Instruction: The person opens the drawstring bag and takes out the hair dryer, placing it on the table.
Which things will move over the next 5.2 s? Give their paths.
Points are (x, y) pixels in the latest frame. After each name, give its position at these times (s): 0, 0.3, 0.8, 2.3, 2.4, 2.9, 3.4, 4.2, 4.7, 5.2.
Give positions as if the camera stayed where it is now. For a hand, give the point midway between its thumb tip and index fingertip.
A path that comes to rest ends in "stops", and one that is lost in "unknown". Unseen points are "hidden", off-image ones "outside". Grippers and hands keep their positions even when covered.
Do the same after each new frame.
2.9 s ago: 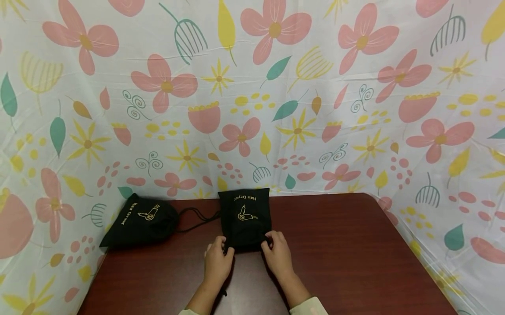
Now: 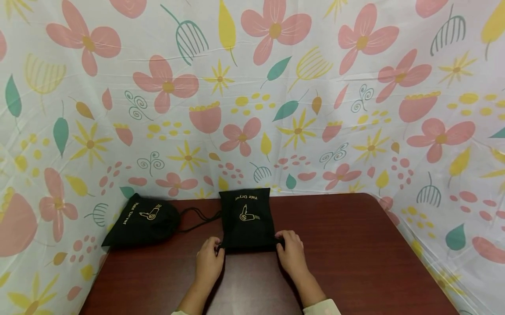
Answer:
left hand: (230, 246) (229, 246) (230, 245) (250, 240) (249, 239) (249, 239) (250, 239) (251, 240) (253, 240) (256, 241)
right hand: (285, 240) (286, 240) (286, 240) (274, 232) (275, 232) (275, 234) (272, 238) (256, 248) (261, 248) (263, 246)

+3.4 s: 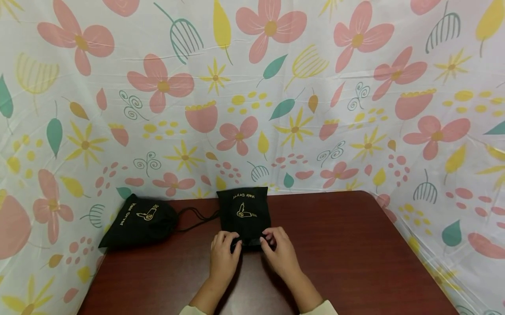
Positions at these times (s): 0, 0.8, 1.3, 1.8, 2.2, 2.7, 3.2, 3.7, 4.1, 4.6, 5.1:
left hand: (248, 239) (248, 239) (251, 239) (254, 240) (257, 242) (259, 244) (261, 247) (263, 248) (265, 248) (267, 250) (270, 253)
right hand: (269, 237) (254, 248) (259, 247) (261, 245) (261, 246) (263, 245) (262, 240) (263, 231) (263, 231) (267, 233) (268, 232)

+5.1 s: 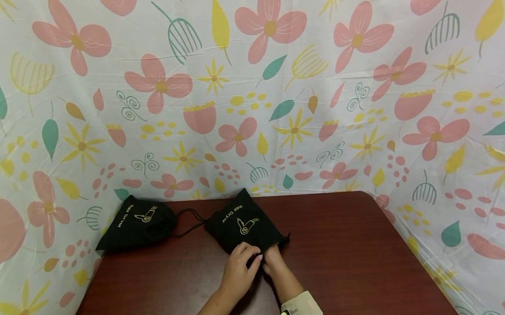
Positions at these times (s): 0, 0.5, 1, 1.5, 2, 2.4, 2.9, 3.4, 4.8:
black drawstring hair dryer bag: (245, 228) (246, 231) (247, 232) (248, 233) (245, 236) (243, 237) (241, 239) stops
left hand: (270, 255) (271, 258) (245, 242) (225, 235) (224, 233) (221, 233) (219, 233) stops

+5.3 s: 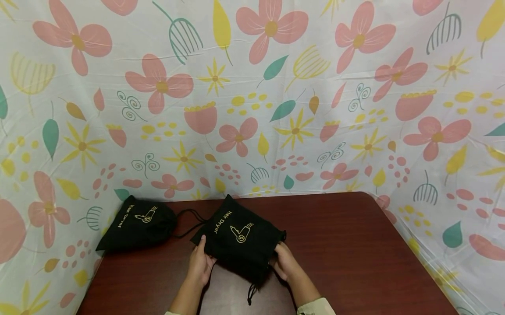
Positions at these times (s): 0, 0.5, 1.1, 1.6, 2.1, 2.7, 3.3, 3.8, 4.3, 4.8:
right hand: (273, 240) (273, 241) (274, 237) (274, 237) (275, 237) (277, 242) (278, 240) (283, 238) stops

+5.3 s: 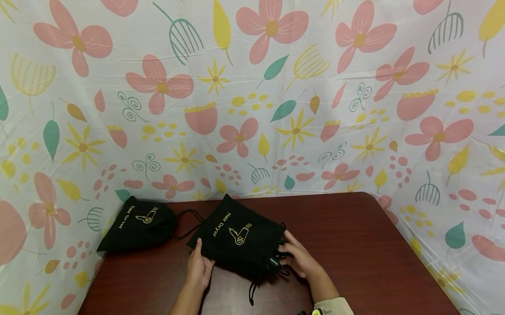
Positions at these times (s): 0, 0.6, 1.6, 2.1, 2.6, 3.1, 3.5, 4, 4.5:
left hand: (211, 236) (212, 236) (205, 236) (229, 238) (233, 239) stops

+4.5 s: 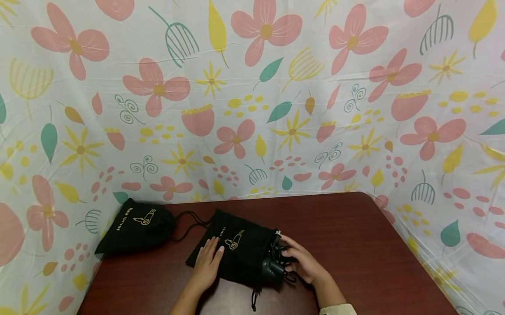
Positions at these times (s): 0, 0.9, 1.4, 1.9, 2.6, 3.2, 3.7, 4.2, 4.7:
black drawstring hair dryer bag: (232, 248) (230, 248) (228, 249) (226, 249) (224, 251) hidden hidden hidden (219, 254)
dark teal folding hair dryer with cord: (274, 266) (275, 262) (275, 260) (276, 257) (279, 252) (281, 251) (281, 250) (281, 249) (284, 247)
right hand: (288, 244) (291, 242) (295, 242) (297, 241) (302, 239) (305, 239) (305, 239) (308, 237) (312, 235)

